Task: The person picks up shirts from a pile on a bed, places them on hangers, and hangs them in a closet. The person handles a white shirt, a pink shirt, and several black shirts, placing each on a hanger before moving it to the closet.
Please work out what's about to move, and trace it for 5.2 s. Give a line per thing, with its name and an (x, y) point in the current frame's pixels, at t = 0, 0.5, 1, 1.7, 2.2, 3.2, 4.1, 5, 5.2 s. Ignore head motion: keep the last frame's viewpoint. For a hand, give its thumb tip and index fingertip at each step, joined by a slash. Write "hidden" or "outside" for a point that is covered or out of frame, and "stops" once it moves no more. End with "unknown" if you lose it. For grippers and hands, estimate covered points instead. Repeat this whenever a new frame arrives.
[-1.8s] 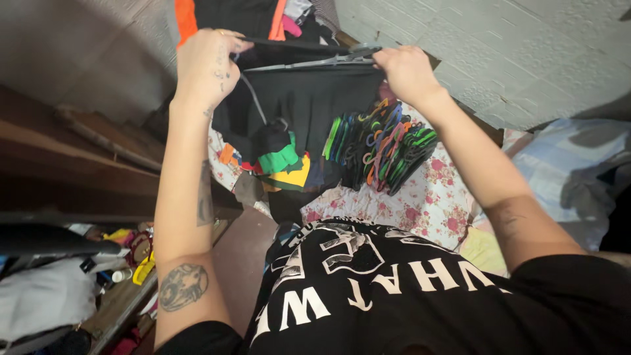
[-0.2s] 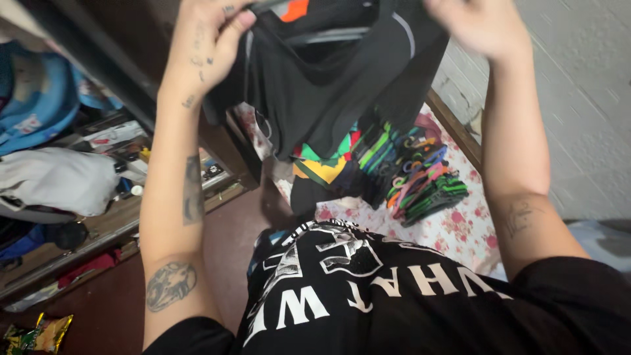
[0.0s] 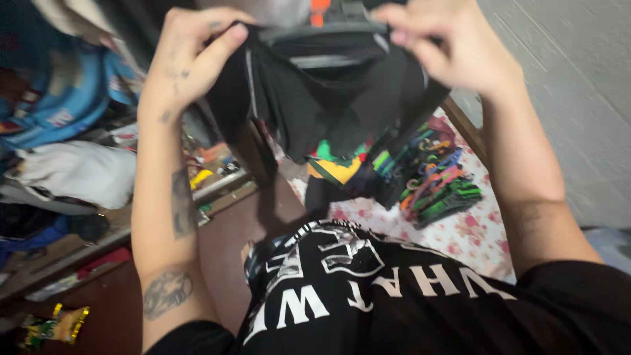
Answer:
black shirt with gray seams: (325, 104) (196, 94) (32, 35) outside outside hidden hidden hidden hidden
gray plastic hanger: (327, 35) outside outside hidden hidden hidden hidden hidden hidden
black T-shirt with printed neck label: (363, 10) (363, 10) (363, 10) (363, 10) (363, 10) (363, 10) (355, 40) (358, 29) (372, 4)
left hand: (240, 37)/(245, 28) outside/(48, 4) outside unknown
right hand: (407, 35)/(384, 19) (280, 39)/(261, 1) outside unknown

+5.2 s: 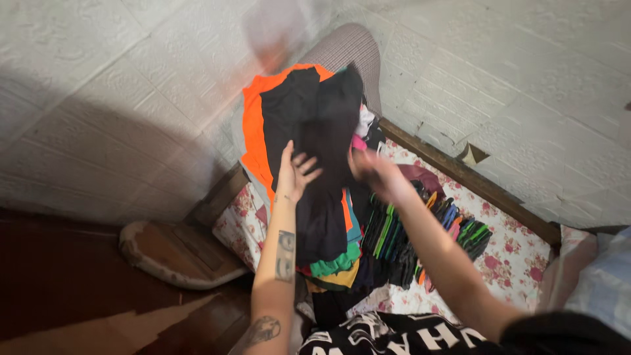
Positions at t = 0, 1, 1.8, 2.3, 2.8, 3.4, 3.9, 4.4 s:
black T-shirt with printed neck label: (323, 163) (364, 253) (377, 182) (335, 205) (405, 289) (430, 303) (410, 292) (421, 260)
plain black garment: hidden hidden hidden hidden (321, 297) (321, 297) (356, 319) (354, 194)
left hand: (289, 147)/(293, 147) (361, 253)/(370, 258) (326, 196)/(315, 189) (319, 196)/(321, 173) (304, 262)/(315, 260) (337, 326)/(332, 322) (356, 293)/(357, 291) (334, 165)/(321, 160)
right hand: (369, 158)/(367, 168) (380, 231)/(371, 219) (447, 135)/(438, 128) (359, 223)/(361, 210) (455, 247)/(439, 246) (451, 277)/(455, 289) (441, 267)/(441, 276) (468, 224)/(458, 232)

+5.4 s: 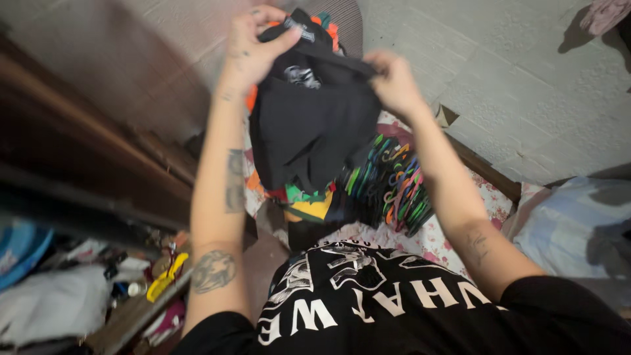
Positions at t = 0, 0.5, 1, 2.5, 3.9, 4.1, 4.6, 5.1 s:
black T-shirt with printed neck label: (314, 113) (318, 107) (299, 203) (331, 261) (326, 236) (335, 238) (364, 232) (373, 226)
left hand: (294, 37)/(288, 30) (217, 61)/(196, 30) (234, 147)/(234, 133) (313, 181)/(339, 167) (292, 235)/(293, 219) (304, 234)/(304, 221) (332, 246)/(336, 234) (346, 240)/(354, 227)
right hand: (371, 78)/(363, 63) (406, 40)/(431, 19) (344, 142)/(336, 133) (395, 225)/(394, 218) (361, 222)/(352, 210) (366, 230)/(355, 217) (391, 221)/(393, 218) (396, 186)/(400, 188)

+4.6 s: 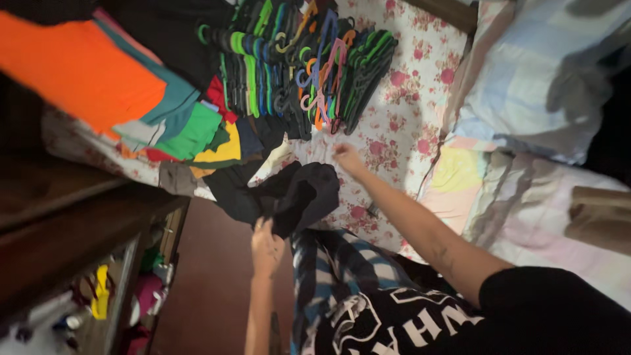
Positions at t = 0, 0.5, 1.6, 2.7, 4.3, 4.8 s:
black T-shirt with printed neck label: (301, 197) (306, 191) (165, 180) (157, 234) (95, 260) (50, 253)
black plastic hanger: hidden hidden (133, 95) outside outside outside
left hand: (271, 235)/(270, 216) (282, 226)/(286, 203) (83, 308)/(19, 283) outside outside outside
right hand: (329, 154)/(330, 147) (321, 102)/(327, 101) (148, 112)/(146, 129) outside outside unknown

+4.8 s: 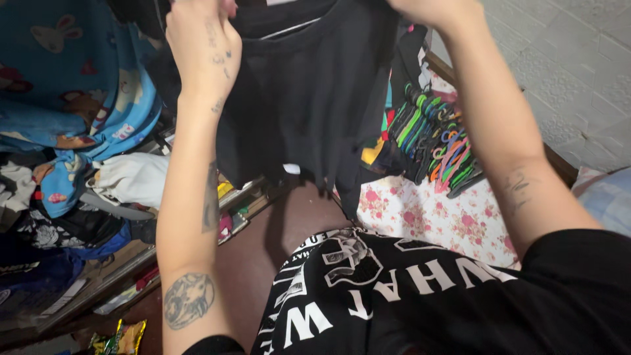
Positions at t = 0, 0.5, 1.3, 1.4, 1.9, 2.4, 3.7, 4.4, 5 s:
black T-shirt with printed neck label: (301, 104) (292, 97) (258, 143) (241, 118) outside outside outside hidden hidden
black plastic hanger: (291, 15) outside (159, 14) outside outside outside outside hidden hidden
left hand: (220, 7)/(229, 6) (230, 13)/(234, 18) (94, 2)/(101, 2) outside outside outside (260, 77)/(268, 81) (367, 125)/(374, 128) (398, 115)/(399, 114)

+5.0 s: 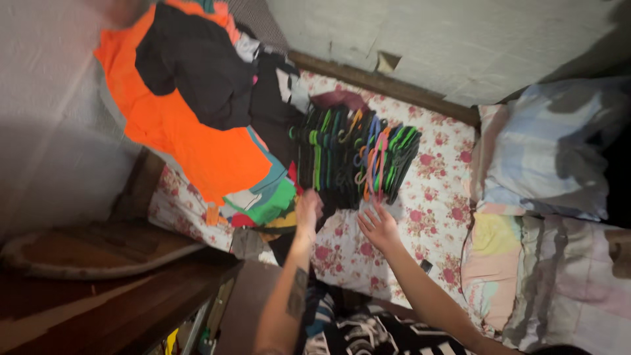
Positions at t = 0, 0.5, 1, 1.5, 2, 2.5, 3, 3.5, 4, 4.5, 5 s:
plain black garment: (195, 67) (193, 69) (294, 141) (256, 240) (257, 252) (258, 267) (307, 282) (310, 262) (281, 182) (334, 225) (359, 226)
left hand: (313, 195)/(312, 188) (206, 71)/(209, 76) (273, 200)/(263, 167) (194, 157)/(190, 129) unknown
right hand: (381, 207)/(373, 204) (294, 155)/(289, 150) (303, 105)/(300, 103) (292, 234)/(275, 178) (286, 203)/(284, 202) (266, 215)/(270, 201) (270, 237)/(255, 209) (330, 186)/(308, 191) (363, 193)/(344, 191) outside (371, 143)/(358, 142)

